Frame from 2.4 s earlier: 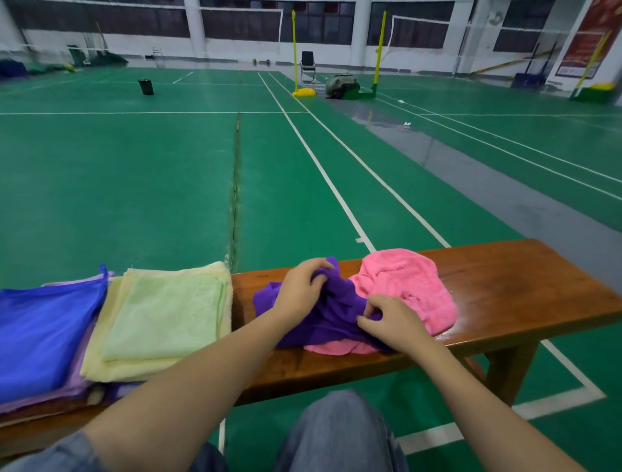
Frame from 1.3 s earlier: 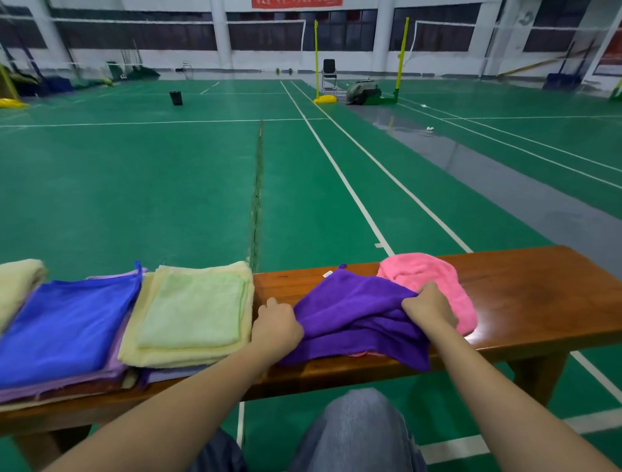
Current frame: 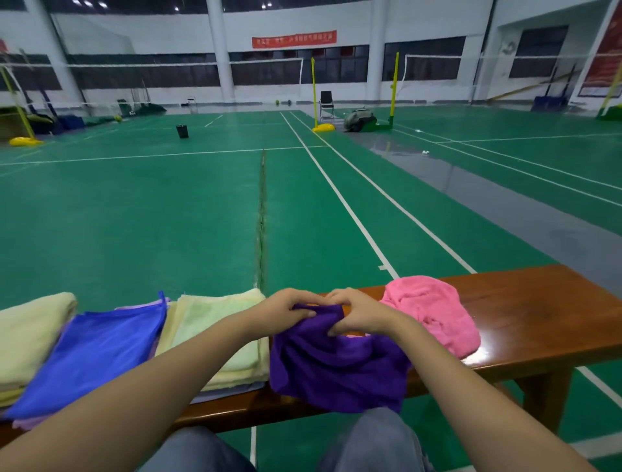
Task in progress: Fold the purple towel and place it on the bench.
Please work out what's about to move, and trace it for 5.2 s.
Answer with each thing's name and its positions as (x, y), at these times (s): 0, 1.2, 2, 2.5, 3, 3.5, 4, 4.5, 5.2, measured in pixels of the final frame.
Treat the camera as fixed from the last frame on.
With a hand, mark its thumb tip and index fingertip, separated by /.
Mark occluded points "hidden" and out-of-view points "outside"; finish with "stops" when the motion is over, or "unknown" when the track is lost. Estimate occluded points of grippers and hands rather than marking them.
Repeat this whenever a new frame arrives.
purple towel: (335, 362) (353, 327) (347, 273) (353, 209) (356, 332) (358, 330) (351, 318) (355, 321) (348, 324)
left hand: (311, 310)/(330, 303) (268, 289)/(265, 293) (267, 191)/(267, 187) (262, 180)/(259, 173) (289, 332)/(283, 336) (290, 295)/(285, 307) (290, 285)/(286, 291) (294, 289)/(282, 281) (335, 347)/(317, 318)
right hand: (325, 338)/(319, 323) (411, 265)/(410, 271) (428, 186)/(430, 191) (446, 164)/(445, 170) (454, 314)/(448, 326) (441, 295)/(439, 301) (418, 275)/(421, 282) (412, 283)/(427, 288) (406, 320)/(401, 307)

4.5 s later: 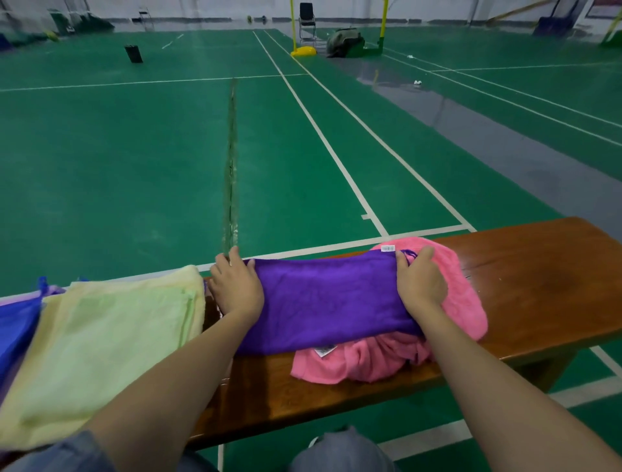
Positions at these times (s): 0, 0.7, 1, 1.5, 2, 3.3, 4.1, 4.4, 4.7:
purple towel: (328, 300) (323, 299) (327, 304) (312, 315) (289, 309) (301, 322) (84, 282) (5, 313) (47, 336)
left hand: (249, 261)/(234, 250) (300, 342)/(278, 300) (301, 351)/(275, 305) (256, 331)/(240, 308) (220, 328)/(221, 306) (257, 343)/(243, 314) outside outside outside
right hand: (404, 250)/(422, 255) (396, 304)/(389, 288) (412, 314)/(397, 281) (356, 295)/(346, 250) (245, 414)/(227, 340) (314, 343)/(303, 316) (6, 345)/(24, 260) outside outside

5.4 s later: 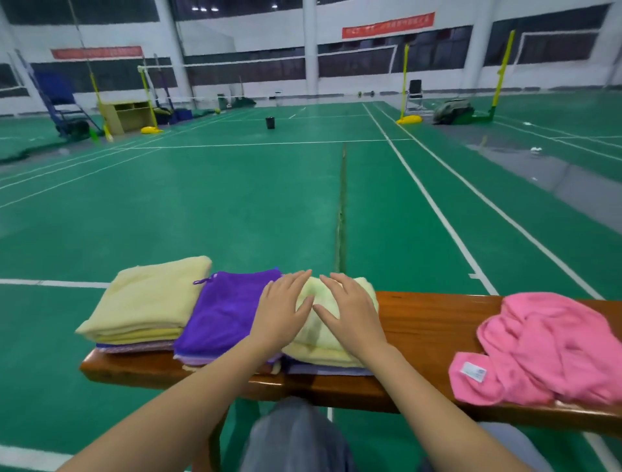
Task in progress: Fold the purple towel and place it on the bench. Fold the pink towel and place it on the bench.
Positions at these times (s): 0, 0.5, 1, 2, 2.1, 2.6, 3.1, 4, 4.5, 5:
pink towel: (544, 350) (543, 350) (520, 346) (463, 345) (463, 344) (485, 344) (491, 350) (448, 336) (438, 337) (446, 310)
left hand: (315, 293)/(311, 269) (502, 356)/(485, 314) (499, 368)/(513, 343) (476, 363)/(477, 364) (479, 364)/(481, 360) (454, 347)/(458, 341) (469, 312)/(466, 309) (430, 267)/(432, 273) (420, 274)/(434, 286) (454, 246)/(421, 220)
right hand: (313, 300)/(319, 272) (506, 340)/(519, 318) (554, 355)/(556, 355) (519, 351)/(518, 354) (503, 362)/(503, 347) (573, 358)/(577, 368) (495, 336)/(491, 319) (597, 324)/(581, 323) (560, 316)/(532, 318) (591, 272)/(587, 256)

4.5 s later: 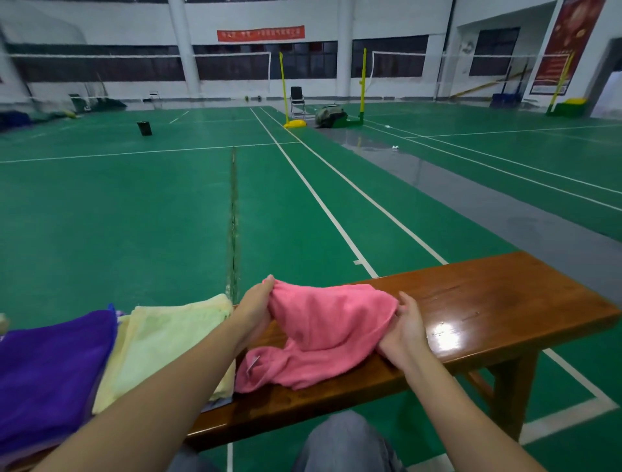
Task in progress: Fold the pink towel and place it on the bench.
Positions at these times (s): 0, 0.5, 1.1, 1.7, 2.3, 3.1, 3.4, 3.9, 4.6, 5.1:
pink towel: (321, 329) (323, 304) (321, 290) (326, 267) (330, 250) (340, 224) (334, 165) (343, 288) (340, 366) (338, 348)
left hand: (273, 279)/(288, 288) (283, 248)/(256, 225) (225, 203)/(228, 177) (229, 187)/(229, 173) (215, 172)/(210, 158) (245, 145)/(241, 144) (231, 101)/(234, 101) (241, 284)/(232, 284) (247, 327)/(243, 333) (254, 299)/(255, 301)
right hand: (388, 292)/(372, 298) (398, 251)/(394, 238) (416, 201)/(419, 183) (427, 183)/(425, 173) (445, 163)/(437, 156) (452, 142)/(445, 141) (454, 112)/(445, 113) (453, 271)/(450, 270) (439, 328)/(438, 337) (417, 302)/(419, 310)

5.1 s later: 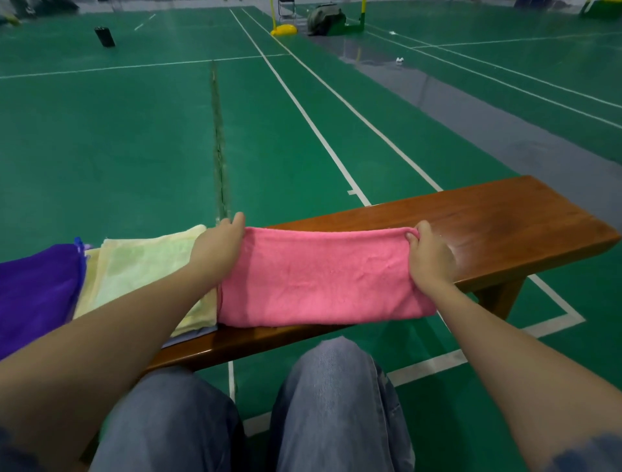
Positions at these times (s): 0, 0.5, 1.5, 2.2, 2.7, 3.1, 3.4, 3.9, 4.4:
pink towel: (326, 277) (321, 281) (328, 280) (322, 279) (277, 281) (284, 277) (285, 278) (299, 270) (163, 248)
left hand: (235, 230)/(235, 231) (249, 241)/(254, 233) (290, 303)/(274, 268) (289, 300)/(271, 266) (237, 264)/(225, 247) (253, 275)/(230, 255) (256, 273)/(237, 246) (284, 269)/(270, 229) (127, 259)/(102, 206)
right hand: (411, 230)/(412, 238) (397, 234)/(400, 239) (402, 284)/(390, 260) (390, 275)/(381, 226) (254, 267)/(254, 229) (313, 267)/(308, 244) (304, 272)/(309, 245) (312, 258)/(308, 233) (192, 237)/(185, 193)

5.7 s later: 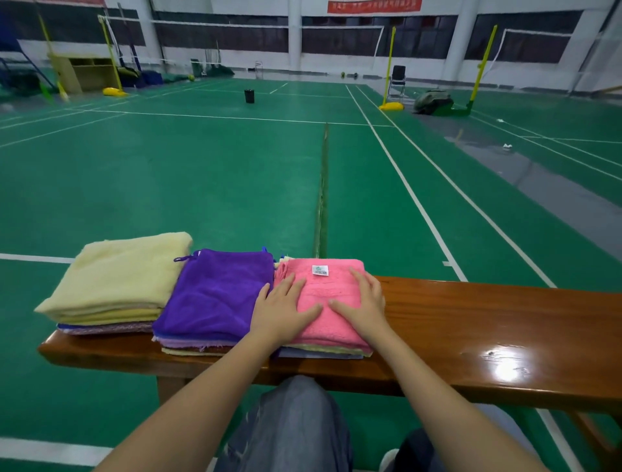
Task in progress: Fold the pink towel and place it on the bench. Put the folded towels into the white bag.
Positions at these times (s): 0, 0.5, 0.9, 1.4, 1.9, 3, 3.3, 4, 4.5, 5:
pink towel: (324, 300) (325, 299) (326, 302) (326, 298) (381, 313) (383, 315) (387, 314) (393, 284) (340, 241) (220, 231)
stack of folded green, yellow and lavender towels: (323, 348) (323, 348) (323, 348) (327, 349) (380, 364) (383, 369) (386, 371) (395, 347) (346, 301) (232, 302)
left hand: (320, 302)/(304, 273) (321, 303)/(303, 273) (321, 304)/(304, 274) (326, 301)/(308, 269) (370, 309)/(334, 272) (375, 319)/(363, 289) (380, 321)/(363, 286) (376, 290)/(362, 254) (329, 245)/(313, 207) (195, 235)/(175, 195)
right hand: (328, 300)/(349, 269) (331, 307)/(357, 266) (328, 310)/(350, 272) (331, 312)/(341, 276) (389, 326)/(399, 286) (393, 327)/(401, 289) (401, 319)/(404, 290) (409, 288)/(415, 251) (358, 241)/(363, 204) (237, 234)/(246, 181)

